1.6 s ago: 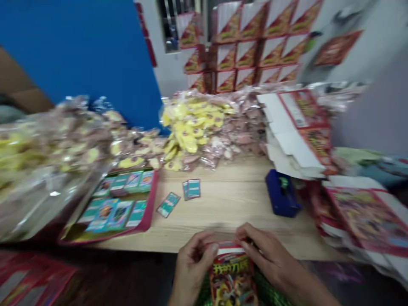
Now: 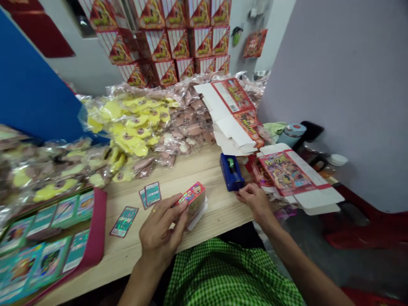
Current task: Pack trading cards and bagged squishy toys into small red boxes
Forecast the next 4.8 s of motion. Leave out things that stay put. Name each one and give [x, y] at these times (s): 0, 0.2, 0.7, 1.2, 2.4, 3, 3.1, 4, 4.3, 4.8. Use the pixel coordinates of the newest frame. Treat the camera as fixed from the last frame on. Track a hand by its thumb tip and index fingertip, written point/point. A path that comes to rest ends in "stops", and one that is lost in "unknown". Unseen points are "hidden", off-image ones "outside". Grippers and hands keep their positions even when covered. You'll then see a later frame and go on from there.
small red printed box: [193, 203] [192, 204] [192, 203] [194, 199] [174, 231] [174, 231] [174, 231] [170, 244] [168, 226] [162, 229]
bagged yellow squishy toy: hidden hidden hidden hidden hidden hidden [147, 153] [199, 174] [188, 167] [185, 191]
left hand: [183, 211]/[187, 205] [183, 212]/[187, 207] [184, 215]/[189, 205] [193, 199]/[192, 202] [138, 169]/[140, 169] [127, 152]/[130, 143] [151, 168]/[154, 155] [186, 258]/[178, 211] [180, 238]/[167, 206] [180, 230]/[155, 202]
right hand: [237, 186]/[244, 195] [228, 200]/[224, 203] [188, 210]/[187, 181] [191, 210]/[200, 177] [195, 154]/[191, 154] [196, 156]/[186, 156] [191, 156]/[184, 154] [198, 161]/[202, 159] [201, 156]/[198, 149] [202, 182]/[200, 171]

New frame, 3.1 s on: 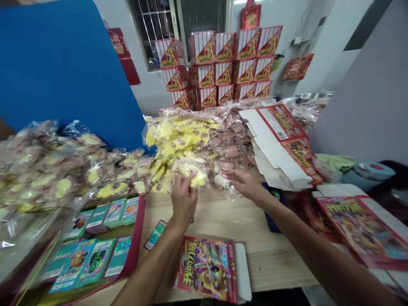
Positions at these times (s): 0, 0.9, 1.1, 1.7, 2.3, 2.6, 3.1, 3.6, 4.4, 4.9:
small red printed box: [208, 268] [204, 281] [204, 258] [199, 261] [206, 264] [221, 273] [240, 291] [237, 284] stops
bagged yellow squishy toy: [190, 171] [236, 200] [233, 195] [235, 225] [239, 244] hidden hidden hidden hidden hidden
teal-backed trading card: [185, 212] [185, 212] [185, 212] [185, 212] [185, 212] [185, 212] [185, 212] [185, 212] [180, 214] [184, 224]
left hand: [191, 186]/[195, 173] outside/[214, 240] [216, 277]/[204, 232] [218, 267]/[195, 226] [227, 287]/[201, 228] [240, 299]/[216, 233] [223, 242]/[212, 217] [81, 287]/[105, 257] [87, 279]/[107, 257] [89, 270]/[98, 265]
right hand: [232, 181]/[224, 176] [236, 186]/[241, 184] [251, 187]/[246, 177] [258, 222]/[251, 205] [264, 238]/[253, 225] [263, 246]/[249, 231] [221, 223]/[218, 226] [190, 221]/[183, 215] [183, 219]/[177, 214] [182, 231]/[176, 224]

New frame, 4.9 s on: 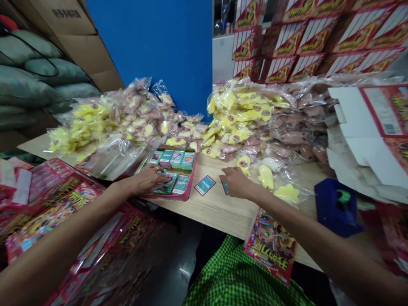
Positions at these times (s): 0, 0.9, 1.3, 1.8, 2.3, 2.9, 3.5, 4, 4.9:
small red printed box: [272, 243] [272, 243] [272, 243] [272, 243] [272, 243] [272, 243] [275, 236] [278, 211] [284, 209]
teal-backed trading card: [226, 184] [243, 207] [235, 210] [271, 183] [281, 187] [325, 192] [291, 197] hidden hidden
teal-backed trading card: [205, 184] [205, 184] [237, 184] [234, 175] [263, 180] [321, 190] [289, 197] hidden hidden
left hand: [163, 184]/[167, 185] [210, 195]/[216, 186] [236, 192]/[236, 187] [233, 168]/[233, 171] [274, 183]/[252, 189] [232, 196]/[240, 195] [280, 214]/[276, 214] [269, 215]/[269, 215] [264, 206]/[272, 201]
right hand: [225, 188]/[220, 182] [253, 208]/[246, 211] [237, 223]/[231, 223] [282, 185]/[281, 193] [287, 189]/[277, 186] [345, 193]/[339, 198] [307, 194]/[291, 191] [303, 215]/[288, 206] [316, 223]/[308, 210]

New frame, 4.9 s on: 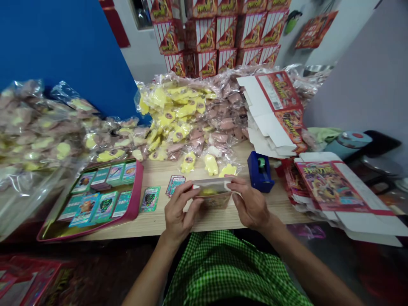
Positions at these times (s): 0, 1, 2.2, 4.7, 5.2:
small red printed box: [212, 194] [211, 195] [230, 196] hidden hidden
left hand: [198, 197]/[201, 191] [202, 202]/[208, 194] [222, 203]/[229, 197] [203, 208]/[212, 202] [270, 218]/[259, 202]
right hand: [235, 196]/[226, 189] [236, 198]/[229, 201] [270, 188]/[274, 197] unknown

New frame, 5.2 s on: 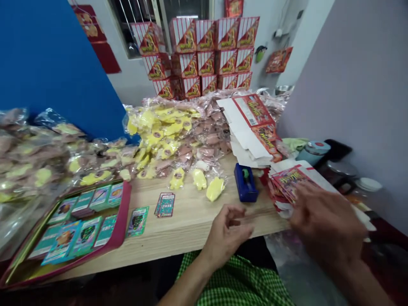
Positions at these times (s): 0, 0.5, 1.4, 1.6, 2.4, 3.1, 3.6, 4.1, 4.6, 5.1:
small red printed box: [298, 186] [218, 242] [210, 254] [213, 264] [211, 282] [211, 294] [197, 218] [210, 223] [213, 221] [212, 219]
left hand: [252, 228]/[243, 213] [220, 268]/[223, 209] [193, 232]/[180, 215] [190, 234]/[195, 231] [192, 238]/[194, 231] [197, 266]/[201, 253] [184, 221]/[191, 213] [202, 237]/[209, 232] [203, 237]/[208, 230] [211, 228]/[211, 226]
right hand: [293, 201]/[282, 184] [228, 208]/[219, 202] [213, 221]/[210, 220] [212, 220]/[217, 232] [211, 229]/[217, 237] [219, 255]/[213, 262] [249, 187]/[249, 189] [251, 201]/[256, 209] [213, 230]/[211, 200] [208, 228]/[218, 195]

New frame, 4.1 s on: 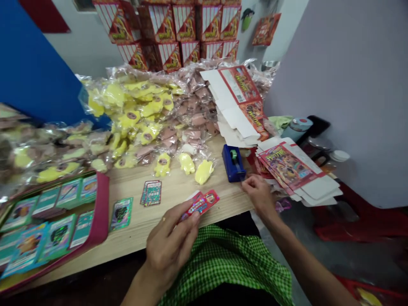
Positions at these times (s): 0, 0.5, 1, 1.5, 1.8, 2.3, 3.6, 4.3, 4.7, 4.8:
small red printed box: [200, 207] [199, 208] [199, 204] [174, 219] [184, 220] [178, 215] [190, 204] [183, 217] stops
bagged yellow squishy toy: [204, 172] [204, 172] [204, 172] [203, 170] [205, 178] [211, 195] hidden hidden hidden hidden
teal-backed trading card: [152, 193] [152, 193] [152, 193] [152, 193] [152, 193] [152, 193] [152, 193] [150, 191] [159, 186] [161, 184]
left hand: [192, 222]/[198, 216] [192, 222]/[197, 215] [201, 212]/[201, 210] [143, 216]/[141, 215] [185, 235]/[181, 220] [190, 227]/[181, 189] [214, 214]/[192, 178] [119, 221]/[132, 211] [115, 220]/[126, 219] [112, 221]/[122, 222]
right hand: [240, 180]/[244, 187] [203, 215]/[199, 183] [198, 212]/[207, 177] [204, 189]/[196, 174] [209, 176]/[199, 169] [215, 187]/[208, 185] [205, 179]/[206, 182] [151, 204]/[150, 203] [159, 198]/[155, 197] [162, 195]/[158, 193]

